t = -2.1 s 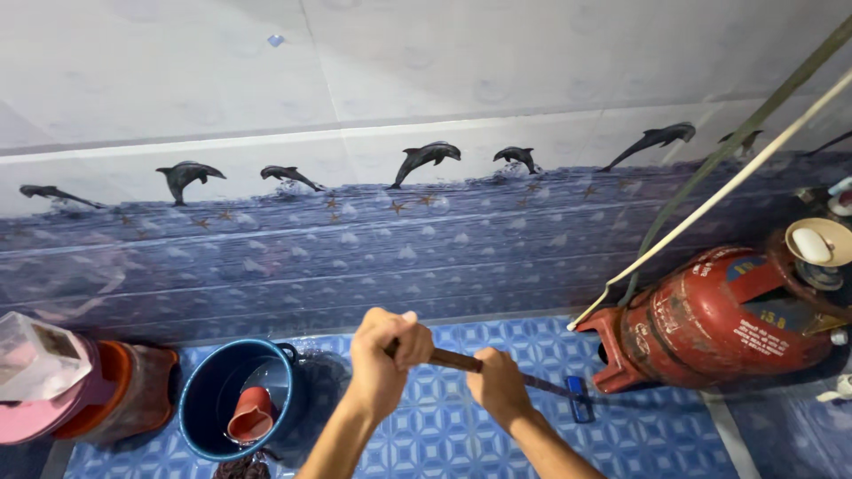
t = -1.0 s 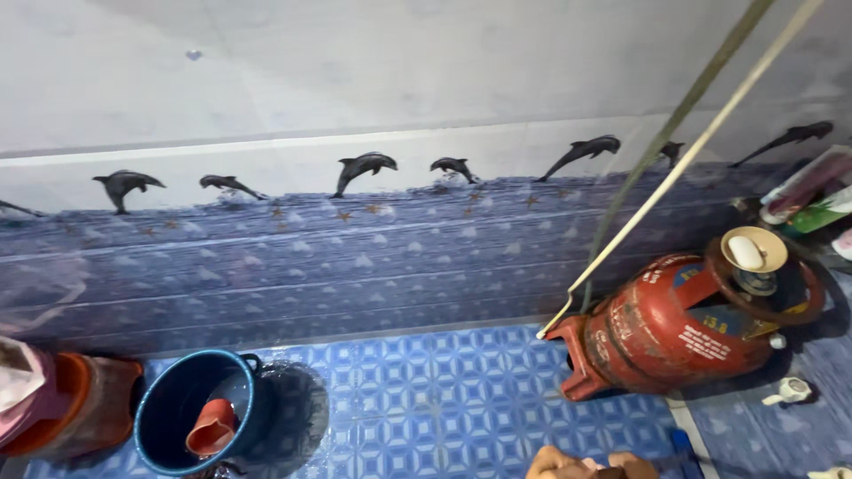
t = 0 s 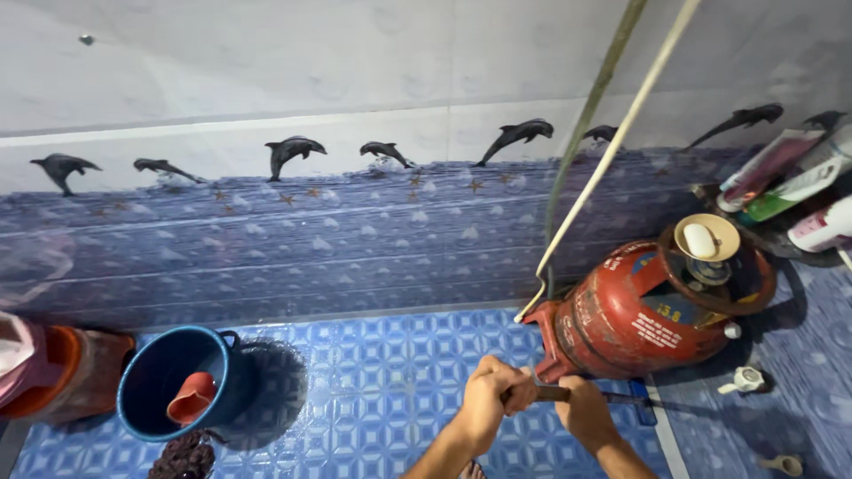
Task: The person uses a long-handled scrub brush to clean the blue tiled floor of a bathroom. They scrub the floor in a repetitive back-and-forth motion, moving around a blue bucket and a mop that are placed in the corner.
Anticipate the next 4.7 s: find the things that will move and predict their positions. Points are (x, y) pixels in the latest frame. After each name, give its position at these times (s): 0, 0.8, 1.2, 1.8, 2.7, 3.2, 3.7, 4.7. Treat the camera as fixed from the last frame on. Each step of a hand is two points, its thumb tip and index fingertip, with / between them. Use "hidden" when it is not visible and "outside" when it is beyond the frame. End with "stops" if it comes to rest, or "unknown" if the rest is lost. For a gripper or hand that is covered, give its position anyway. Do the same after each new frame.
long-handled scrub brush: (566, 394) (591, 432) (601, 458) (629, 355) (594, 350) (373, 373) outside outside
left hand: (521, 371)/(502, 407) (549, 394)/(525, 430) (566, 413)/(535, 444) (625, 296)/(591, 320) (578, 286)/(543, 312) (270, 333)/(248, 390) outside outside
right hand: (556, 392)/(559, 395) (580, 426)/(587, 434) (587, 448)/(593, 460) (606, 354)/(620, 357) (573, 349)/(579, 353) (378, 372)/(379, 383) (298, 474)/outside outside

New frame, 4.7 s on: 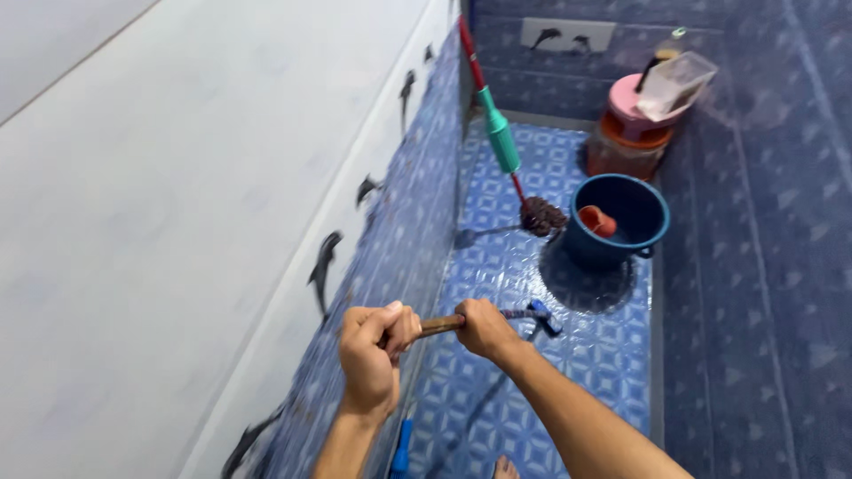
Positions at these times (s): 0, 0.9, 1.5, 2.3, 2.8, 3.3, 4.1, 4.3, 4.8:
long-handled scrub brush: (459, 321) (387, 402) (375, 415) (375, 456) (402, 407) (466, 414) (620, 432) outside outside
left hand: (394, 301)/(382, 351) (328, 448)/outside (315, 460)/outside outside (355, 459)/outside (408, 294)/(415, 330) (641, 422)/(612, 429) outside outside
right hand: (459, 319)/(462, 324) (398, 389)/(406, 387) (390, 389)/(396, 386) (389, 423)/(394, 420) (418, 383)/(418, 377) (428, 309)/(430, 298) (649, 476)/(658, 455) outside outside

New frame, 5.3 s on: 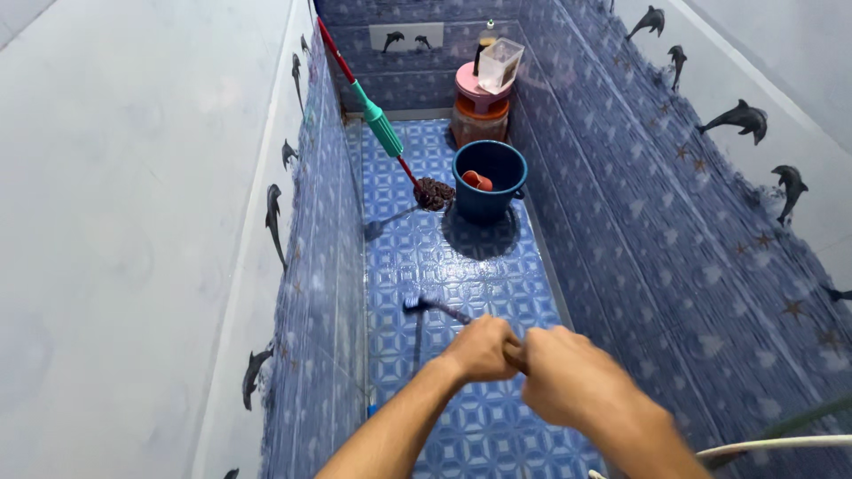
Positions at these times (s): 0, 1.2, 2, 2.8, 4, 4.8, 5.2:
long-handled scrub brush: (466, 319) (430, 317) (437, 462) outside (361, 410) (411, 378) (399, 310)
left hand: (516, 364)/(510, 362) (493, 345)/(471, 349) outside outside (442, 426)/(423, 428) (468, 420)/(458, 422) (442, 347)/(438, 352)
right hand: (540, 377)/(536, 370) (504, 348)/(516, 346) outside outside (458, 453)/(443, 455) (504, 453)/(473, 425) (456, 377)/(443, 360)

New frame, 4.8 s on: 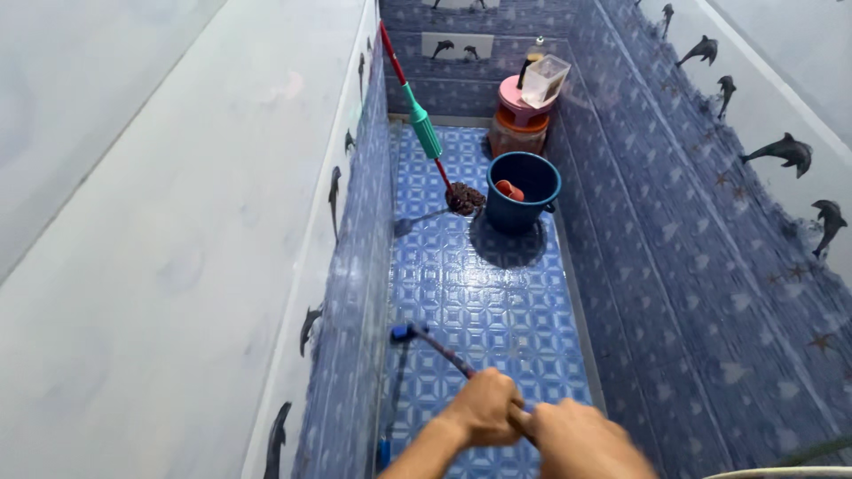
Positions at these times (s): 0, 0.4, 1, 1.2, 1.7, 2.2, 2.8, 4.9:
long-handled scrub brush: (463, 369) (455, 303) (465, 233) (463, 204) (524, 175) (488, 218) (500, 288) (465, 260)
blue plastic hand broom: (383, 454) hidden hidden hidden hidden hidden hidden (424, 432)
left hand: (514, 416)/(503, 417) (491, 344)/(486, 348) (517, 264)/(500, 269) (512, 214)/(503, 225) (547, 186)/(528, 204) (501, 222)/(504, 216) (480, 315)/(481, 307) (426, 429)/(405, 407)
right hand: (555, 449)/(523, 420) (512, 371)/(498, 355) (531, 247)/(516, 249) (521, 187)/(517, 182) (513, 113)/(535, 110) (441, 178)/(458, 194) (445, 284)/(450, 283) (455, 269)/(460, 251)

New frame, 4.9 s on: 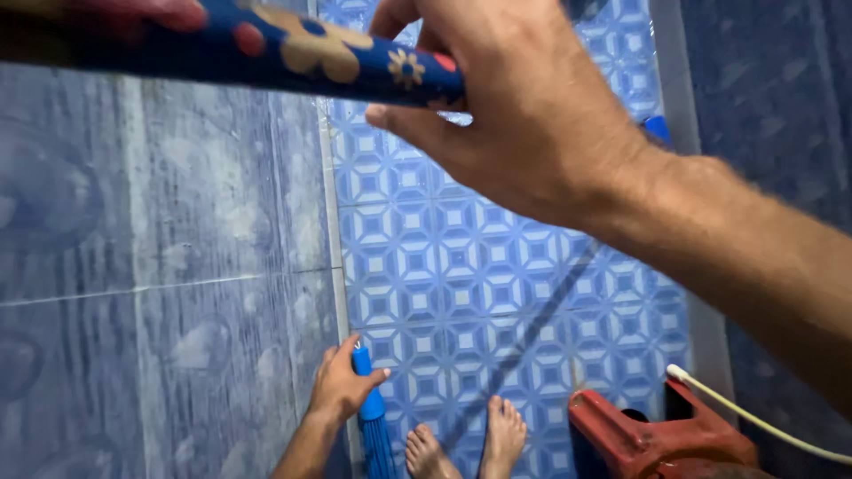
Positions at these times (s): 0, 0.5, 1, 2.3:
long-handled scrub brush: (399, 73) hidden hidden (367, 101)
blue plastic hand broom: (373, 419) (386, 357) (363, 311) (336, 234)
left hand: (388, 373)/(355, 334) (388, 338)/(362, 305) (379, 323)/(361, 299) (329, 190)/(331, 182)
right hand: (367, 115)/(374, 30) (491, 374)/(495, 359) (491, 346)/(493, 346) (374, 112)/(379, 98)

